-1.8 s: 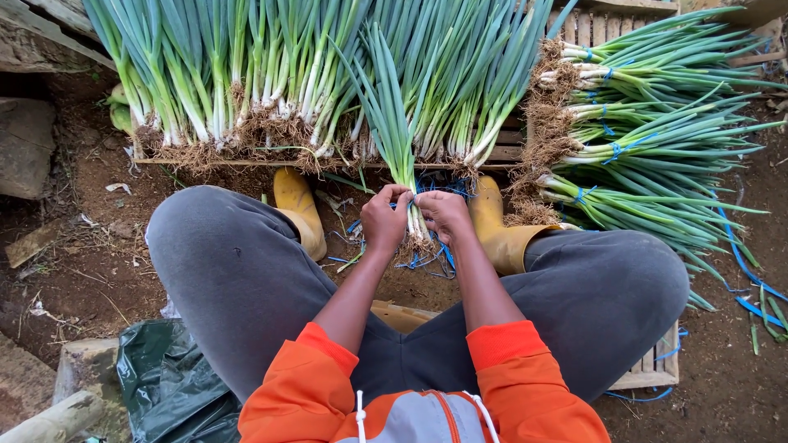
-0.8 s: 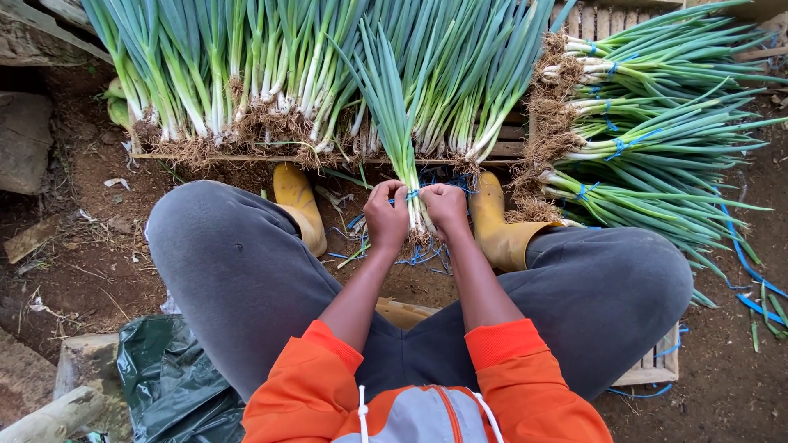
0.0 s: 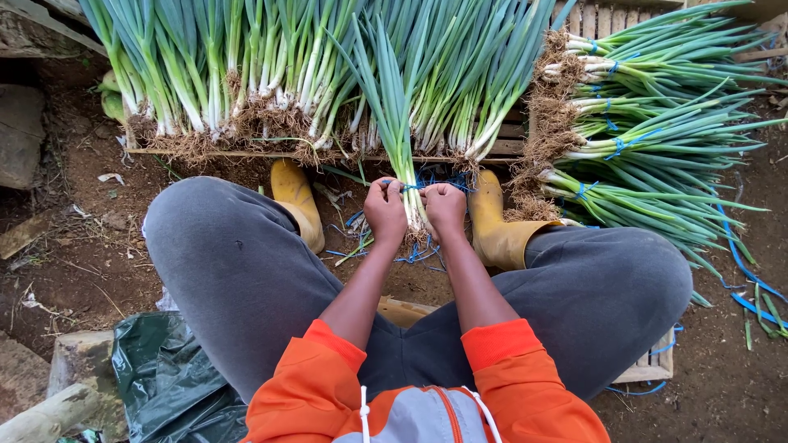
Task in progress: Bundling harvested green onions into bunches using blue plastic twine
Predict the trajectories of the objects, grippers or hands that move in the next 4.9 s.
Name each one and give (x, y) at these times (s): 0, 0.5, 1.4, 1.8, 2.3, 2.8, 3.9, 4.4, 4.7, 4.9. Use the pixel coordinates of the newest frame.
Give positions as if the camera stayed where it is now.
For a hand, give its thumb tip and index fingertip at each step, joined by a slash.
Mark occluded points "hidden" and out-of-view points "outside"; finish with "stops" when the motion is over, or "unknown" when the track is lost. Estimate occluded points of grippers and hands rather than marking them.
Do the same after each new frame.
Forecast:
tied bunch of green onions: (394, 128) (394, 127) (456, 106) (523, 106) (599, 90) outside (696, 104) (663, 115) stops
left hand: (394, 182)/(397, 182) (393, 183)/(390, 181) (440, 213)/(424, 180) (437, 227)/(430, 204) (452, 198)/(436, 178) (591, 95)/(564, 76) (532, 149)/(520, 141) (400, 220)/(400, 220) (409, 225)/(407, 228) (408, 226)/(400, 224)
right hand: (429, 192)/(423, 189) (428, 190)/(423, 187) (464, 136)/(432, 135) (490, 133)/(474, 127) (540, 92)/(529, 99) (771, 27)/(756, 34) (687, 131)/(678, 151) (689, 120)/(710, 128) unknown

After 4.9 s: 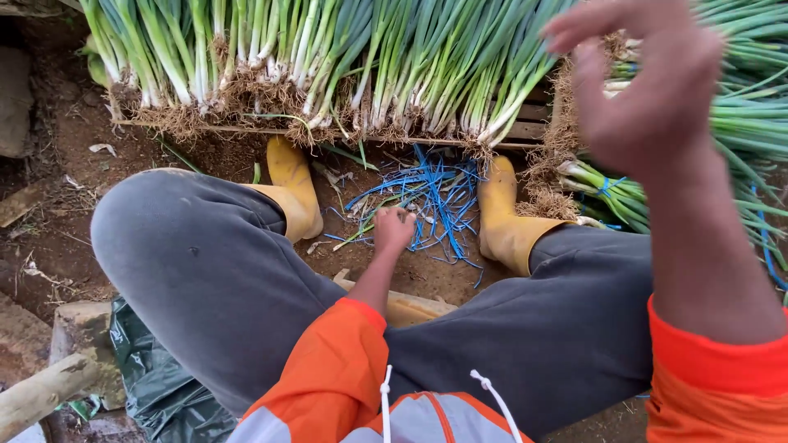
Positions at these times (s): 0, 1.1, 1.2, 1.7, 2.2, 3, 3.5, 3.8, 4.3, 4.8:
thin strand of blue twine: hidden hidden hidden hidden (393, 190) (451, 147) (473, 99) (486, 82) (483, 98) (478, 98)
left hand: (412, 212)/(404, 209) (438, 225)/(438, 193) (434, 225)/(434, 195) (416, 208)/(416, 205) (385, 193)/(392, 186) (439, 146)/(448, 140) (422, 154)/(427, 150) (398, 171)/(403, 171) (372, 182)/(378, 194) (372, 198)/(364, 193)
right hand: (563, 61)/(535, 65) (538, 85)/(527, 38) (536, 88)/(524, 42) (536, 91)/(525, 48) (528, 93)/(523, 55) (477, 173)/(465, 130) (496, 106)/(502, 122) (509, 93)/(506, 100) (506, 102)/(503, 109) (505, 102)/(508, 116)

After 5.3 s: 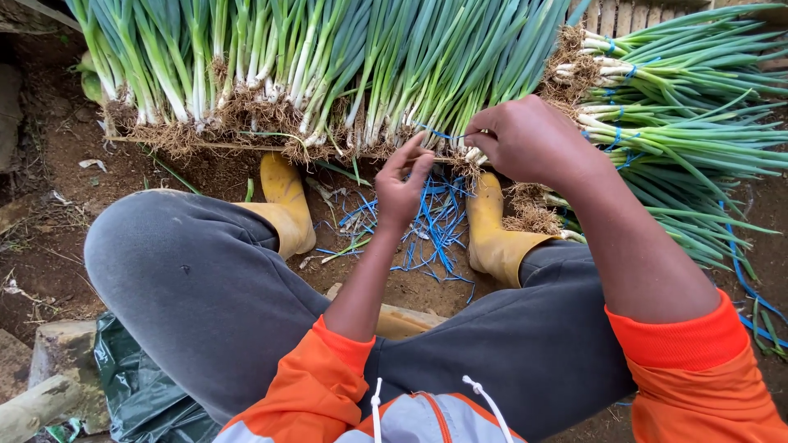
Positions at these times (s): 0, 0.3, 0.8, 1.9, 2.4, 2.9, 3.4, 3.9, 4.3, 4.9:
thin strand of blue twine: (451, 137) (432, 149) (439, 126) hidden hidden hidden hidden hidden hidden hidden
strip of blue plastic twine: hidden hidden hidden (417, 171) (434, 147) (452, 86) (456, 92) (462, 92) (460, 96) (464, 101)
loose green onion leaf: hidden hidden hidden hidden hidden (271, 135) (279, 154) (285, 171) (330, 196) (238, 195)
left hand: (428, 158)/(420, 137) (446, 154)/(442, 134) (385, 137)/(390, 135) (385, 176)/(390, 188) (423, 140)/(434, 140) (325, 153)/(291, 143) (352, 157)/(341, 149) (307, 167)/(310, 159) (341, 204)/(346, 199) (248, 185)/(255, 172)
right hand: (477, 130)/(476, 147) (459, 149)/(456, 156) (494, 117)/(495, 125) (592, 24)/(583, 42) (454, 151)/(443, 141) (465, 104)/(467, 106) (472, 108)/(473, 111) (477, 104)/(478, 110) stops

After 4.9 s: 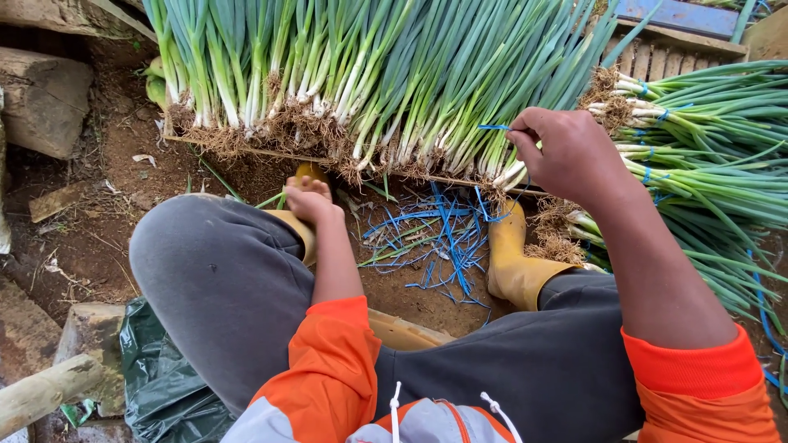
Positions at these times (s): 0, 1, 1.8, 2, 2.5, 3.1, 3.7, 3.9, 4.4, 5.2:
handful of long green onions: hidden (363, 54) (385, 65) (384, 68) (397, 57) (521, 60) (453, 10) outside outside outside
strip of blue plastic twine: (500, 128) (502, 123) (501, 121) (500, 123) (481, 122) hidden hidden hidden hidden hidden
loose green onion leaf: (272, 199) (176, 201) stops
left hand: (284, 190)/(291, 179) (353, 134)/(348, 119) (378, 129)/(367, 111) (374, 138)/(360, 121) (403, 124)/(386, 128) (505, 205)/(468, 159) (477, 152)/(461, 126) (478, 112)/(466, 105) (492, 37)/(462, 33) (492, 87)/(490, 54)
right hand: (516, 137)/(515, 142) (517, 133)/(517, 139) (519, 130)/(516, 137) (516, 131)/(515, 135) (503, 134)/(486, 137) (472, 125)/(521, 118) (444, 93)/(463, 131) (459, 46)/(456, 111) (541, 33)/(518, 9) (483, 61)/(476, 64)

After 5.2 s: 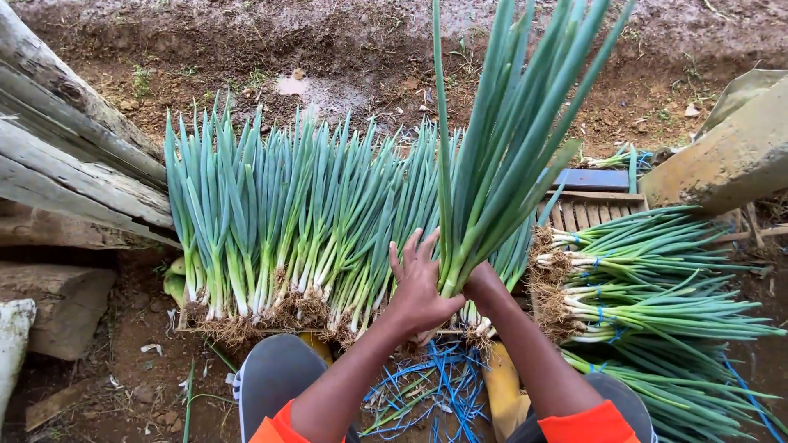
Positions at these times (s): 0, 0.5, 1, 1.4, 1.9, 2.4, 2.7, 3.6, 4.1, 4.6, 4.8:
handful of long green onions: (483, 209) (500, 220) (452, 203) (445, 214) (455, 209) (449, 221) (445, 229) (439, 224) (462, 218) stops
left hand: (457, 302)/(451, 273) (459, 316)/(446, 298) (464, 295)/(450, 262) (471, 294)/(430, 259) (466, 272)/(442, 264) (440, 273)/(430, 240) (428, 268)/(425, 245) (442, 271)/(443, 260) (413, 249)/(404, 235) (445, 267)/(437, 272) (445, 269)/(436, 262)
right hand: (447, 264)/(443, 267) (453, 261)/(444, 268) (458, 253)/(441, 263) (457, 258)/(447, 273) (466, 260)/(453, 267) (459, 261)/(445, 263) (461, 255)/(454, 252) (435, 264)/(428, 281) (450, 247)/(450, 263) (444, 245)/(443, 265) (442, 246)/(441, 267)

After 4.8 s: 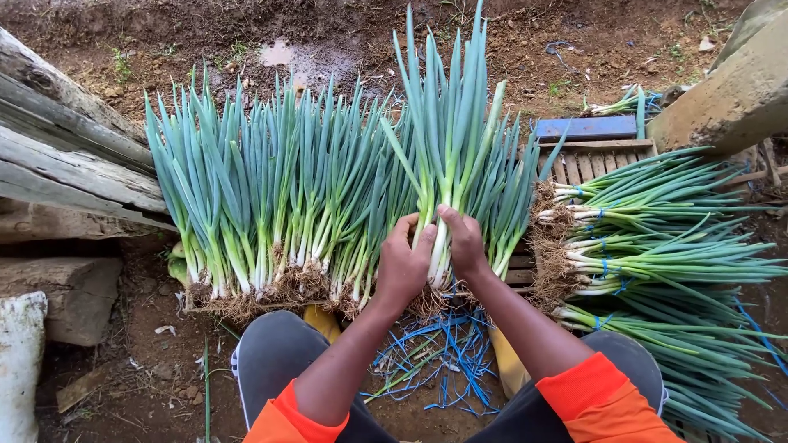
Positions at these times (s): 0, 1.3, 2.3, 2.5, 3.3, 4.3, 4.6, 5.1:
handful of long green onions: (446, 175) (462, 165) (442, 181) (438, 181) (439, 190) (452, 198) (459, 202) (465, 202)
strip of blue plastic twine: hidden (409, 195) hidden hidden (416, 236) (427, 235) (437, 229) (439, 232)
left hand: (434, 226)/(427, 221) (433, 222)/(427, 202) (422, 237)/(421, 241) (422, 239)/(424, 243) (402, 224)/(403, 229) (425, 240)/(421, 242) (434, 247)/(435, 247) (445, 247)/(446, 248)
right hand: (431, 203)/(431, 225) (441, 209)/(433, 220) (423, 223)/(426, 243) (422, 223)/(424, 246) (431, 249)/(436, 260) (433, 232)/(434, 231) (437, 228)/(430, 225) (446, 217)/(442, 213)

